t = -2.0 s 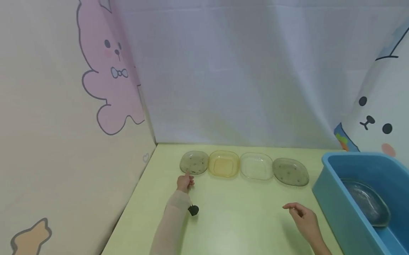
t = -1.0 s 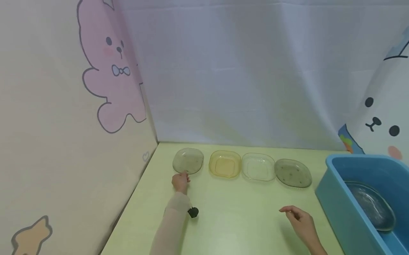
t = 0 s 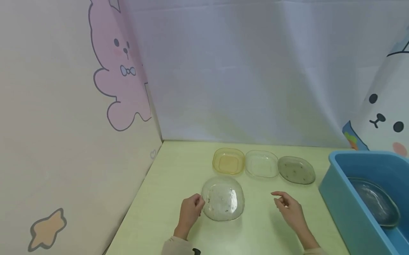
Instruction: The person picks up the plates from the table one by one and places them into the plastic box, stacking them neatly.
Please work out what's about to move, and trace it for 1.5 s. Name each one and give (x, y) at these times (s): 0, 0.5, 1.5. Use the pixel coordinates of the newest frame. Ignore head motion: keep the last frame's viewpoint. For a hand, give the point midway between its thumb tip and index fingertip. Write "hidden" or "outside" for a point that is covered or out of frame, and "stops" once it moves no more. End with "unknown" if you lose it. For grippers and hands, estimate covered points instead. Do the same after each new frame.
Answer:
gray transparent speckled plate: (222, 198) (241, 201) (252, 188)
left hand: (201, 202) (219, 202) (221, 197)
right hand: (272, 195) (262, 205) (272, 194)

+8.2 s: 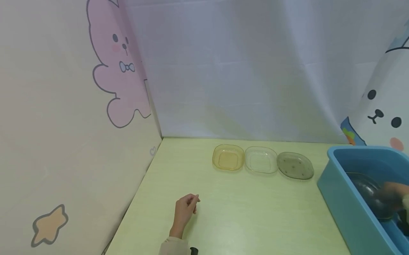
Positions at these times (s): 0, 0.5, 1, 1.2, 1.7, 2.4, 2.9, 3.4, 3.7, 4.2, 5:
left hand: (199, 199) (197, 199) (199, 198) (202, 197) (211, 195) (218, 190) (221, 182) (222, 171) (222, 161) (224, 164) (225, 170)

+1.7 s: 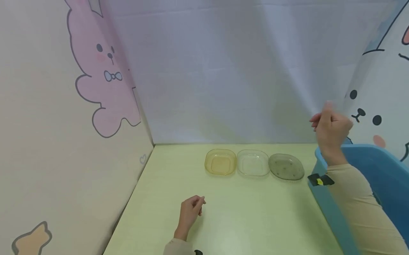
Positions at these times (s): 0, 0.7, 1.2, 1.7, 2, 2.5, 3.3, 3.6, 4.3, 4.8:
yellow transparent plate: (220, 162) (220, 162) (220, 162) (220, 162) (220, 162) (220, 162) (220, 162) (220, 162) (217, 163) (227, 177)
left hand: (204, 201) (211, 195) (214, 186) (214, 175) (214, 165) (216, 168) (218, 174) (216, 175) (207, 174) (208, 181)
right hand: (320, 112) (275, 164) (271, 185) (277, 187) (277, 187) (277, 190) (278, 196) (279, 197) (277, 195) (275, 196)

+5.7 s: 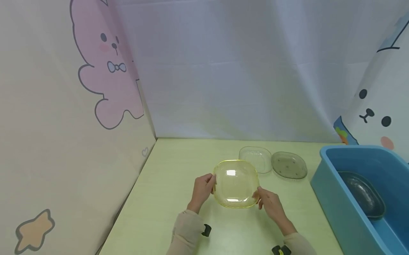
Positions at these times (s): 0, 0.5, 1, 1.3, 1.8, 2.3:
yellow transparent plate: (236, 183) (237, 186) (237, 185) (236, 183) (240, 177) (244, 168)
left hand: (215, 180) (216, 182) (217, 182) (216, 181) (211, 185) (207, 187)
right hand: (256, 192) (259, 192) (259, 192) (259, 189) (264, 183) (267, 170)

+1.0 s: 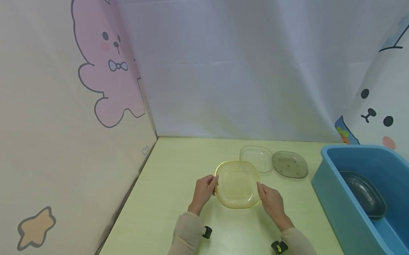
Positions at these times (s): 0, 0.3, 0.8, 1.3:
yellow transparent plate: (238, 184) (237, 182) (241, 176) (246, 167)
left hand: (218, 181) (216, 180) (212, 184) (208, 186)
right hand: (260, 191) (260, 188) (265, 182) (268, 169)

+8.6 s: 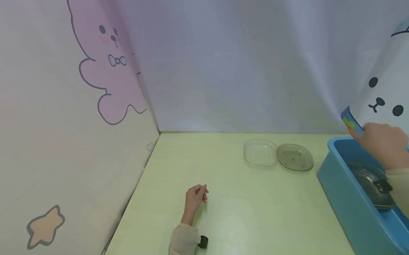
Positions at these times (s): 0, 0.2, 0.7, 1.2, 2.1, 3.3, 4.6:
clear square plate: (260, 153) (260, 153) (260, 153) (260, 153) (261, 153) (253, 153) (244, 171)
left hand: (207, 189) (210, 189) (218, 186) (230, 177) (249, 163) (236, 164) (227, 189)
right hand: (357, 139) (329, 110) (289, 142) (284, 173) (295, 190) (284, 188) (266, 179)

